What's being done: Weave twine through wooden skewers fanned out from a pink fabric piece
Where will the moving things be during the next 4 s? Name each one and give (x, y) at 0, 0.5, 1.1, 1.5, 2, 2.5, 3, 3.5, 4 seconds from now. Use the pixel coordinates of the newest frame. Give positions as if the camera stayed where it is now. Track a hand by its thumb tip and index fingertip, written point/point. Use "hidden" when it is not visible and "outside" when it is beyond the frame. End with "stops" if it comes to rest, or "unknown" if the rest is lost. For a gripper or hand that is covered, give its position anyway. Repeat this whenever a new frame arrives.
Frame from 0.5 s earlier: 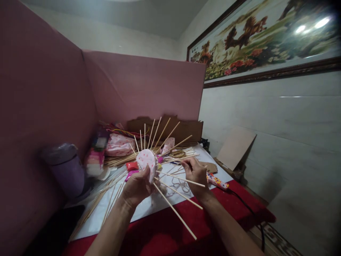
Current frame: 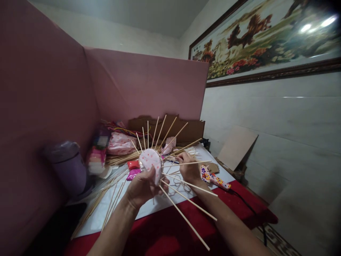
strand of twine: (172, 159) (173, 157) (175, 158) (175, 157) (175, 158) (182, 159) (188, 161) (180, 163) (168, 166)
left hand: (156, 168)/(162, 174) (161, 169)/(165, 176) (163, 172)/(167, 178) (161, 170)/(164, 175) (159, 168)/(163, 170) (158, 167)/(162, 168) (158, 167)/(161, 168) (158, 169)/(163, 169) (159, 171)/(162, 170)
right hand: (178, 157)/(177, 159) (177, 155)/(176, 157) (180, 155)/(176, 157) (180, 154)/(180, 152) (182, 154)/(182, 155) (188, 152)/(191, 156) (201, 155)/(204, 158) (187, 157)/(191, 160) (169, 165)/(171, 168)

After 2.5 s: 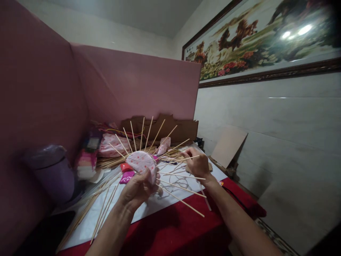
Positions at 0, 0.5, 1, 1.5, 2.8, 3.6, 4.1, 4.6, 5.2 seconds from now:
strand of twine: (176, 159) (182, 161) (174, 163) (162, 167) (164, 164) (159, 165) (161, 167) (159, 168) (164, 168)
right hand: (182, 152)/(185, 156) (195, 155)/(197, 158) (181, 157)/(185, 160) (163, 165)/(165, 169) (170, 165)/(169, 165) (161, 164)/(163, 171) (161, 164)/(161, 171) (159, 167)/(160, 174) (172, 164)/(169, 169)

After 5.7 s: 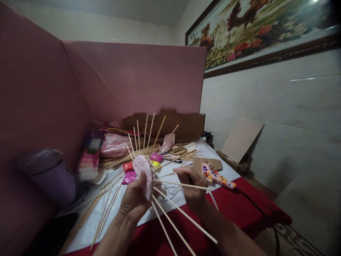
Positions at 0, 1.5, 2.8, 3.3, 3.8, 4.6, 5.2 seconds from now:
pink fabric piece with fanned wooden skewers: (143, 173) (141, 173) (143, 172) (141, 170) (139, 166) (136, 166) (139, 167)
strand of twine: (167, 175) (166, 175) (168, 180) (164, 176) (158, 184) (155, 183) (157, 180)
floral patterned hot glue gun: (216, 177) (216, 177) (216, 177) (216, 177) (210, 173) (212, 170) (252, 185)
left hand: (148, 171)/(153, 172) (150, 184)/(148, 173) (154, 179)/(151, 172) (152, 175)/(150, 168) (142, 168)/(143, 164) (139, 168)/(140, 164) (137, 167)/(141, 162)
right hand: (179, 173)/(174, 174) (178, 176)/(174, 177) (179, 182)/(175, 180) (173, 175)/(170, 175) (214, 175)/(212, 170) (214, 175)/(213, 170) (227, 184)/(216, 178)

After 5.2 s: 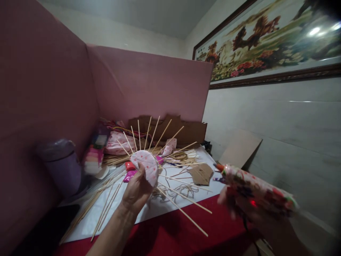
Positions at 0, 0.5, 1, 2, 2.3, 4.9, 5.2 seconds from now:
pink fabric piece with fanned wooden skewers: (145, 165) (149, 165) (146, 165) (142, 172) stops
strand of twine: (161, 178) hidden hidden (166, 173) (166, 173) (168, 176) (172, 179)
floral patterned hot glue gun: (250, 188) (212, 166) (216, 171) (188, 178) (187, 176) (232, 202) (210, 181)
left hand: (143, 165)/(148, 160) (148, 167)/(150, 159) (153, 173)/(149, 164) (152, 178)/(153, 169) (153, 179)/(150, 166) (149, 177)/(145, 169) (148, 175)/(142, 163)
right hand: (228, 186)/(217, 181) (197, 183)/(198, 194) (195, 185)/(202, 208) (182, 192)/(180, 208) (181, 191)/(173, 187) (219, 199)/(218, 191) (212, 187)/(214, 186)

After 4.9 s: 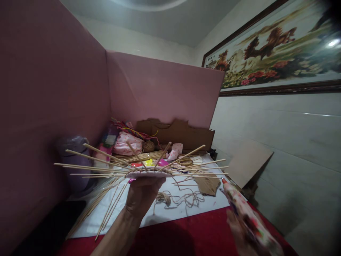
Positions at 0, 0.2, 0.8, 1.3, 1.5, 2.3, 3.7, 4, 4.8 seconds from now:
pink fabric piece with fanned wooden skewers: (149, 174) (151, 173) (147, 166) (151, 172) (151, 170) (151, 174) stops
floral patterned hot glue gun: (247, 216) (221, 191) (216, 180) (221, 195) stops
left hand: (156, 180)/(153, 172) (155, 178)/(151, 166) (151, 172)/(148, 165) (154, 178)/(151, 169) (153, 176)/(149, 169) (157, 182)/(156, 170) (161, 185)/(162, 180) (158, 186)/(157, 177) (158, 186)/(154, 176)
right hand: (229, 211)/(226, 202) (220, 197)/(222, 196) (220, 184)/(217, 179) (205, 180)/(201, 175) (194, 183)/(192, 185) (171, 180)/(163, 170) (169, 182)/(161, 178) (168, 181)/(161, 177) (169, 181)/(162, 174)

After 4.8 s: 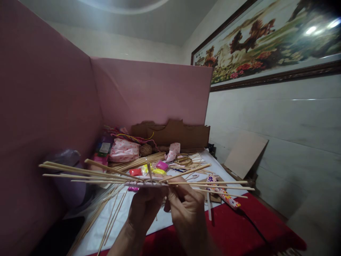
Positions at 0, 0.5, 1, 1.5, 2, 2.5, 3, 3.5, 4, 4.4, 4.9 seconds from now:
pink fabric piece with fanned wooden skewers: (147, 183) (146, 184) (147, 184) (148, 184) (149, 185) (152, 186) (152, 187) (159, 186) (159, 186) (154, 183) (151, 181)
strand of twine: (168, 187) (165, 188) (168, 187) (169, 187) (172, 187) (175, 186) (177, 188) (177, 188) (178, 189) (176, 184) (168, 188)
left hand: (157, 192)/(151, 182) (158, 191)/(151, 188) (160, 191)/(154, 191) (159, 192)/(160, 186) (160, 191)/(164, 185) (155, 190)/(154, 180) (157, 192)/(157, 189) (163, 193)/(162, 186) (165, 195)/(163, 189) (159, 185)/(162, 181) (152, 184)/(149, 175)
right hand: (166, 186)/(160, 179) (167, 188)/(159, 177) (167, 187)/(160, 179) (168, 186)/(162, 183) (170, 186)/(166, 184) (174, 185)/(173, 185) (176, 187)/(174, 181) (180, 187)/(176, 189) (181, 186)/(178, 186) (176, 180)/(174, 182) (170, 182)/(167, 173)

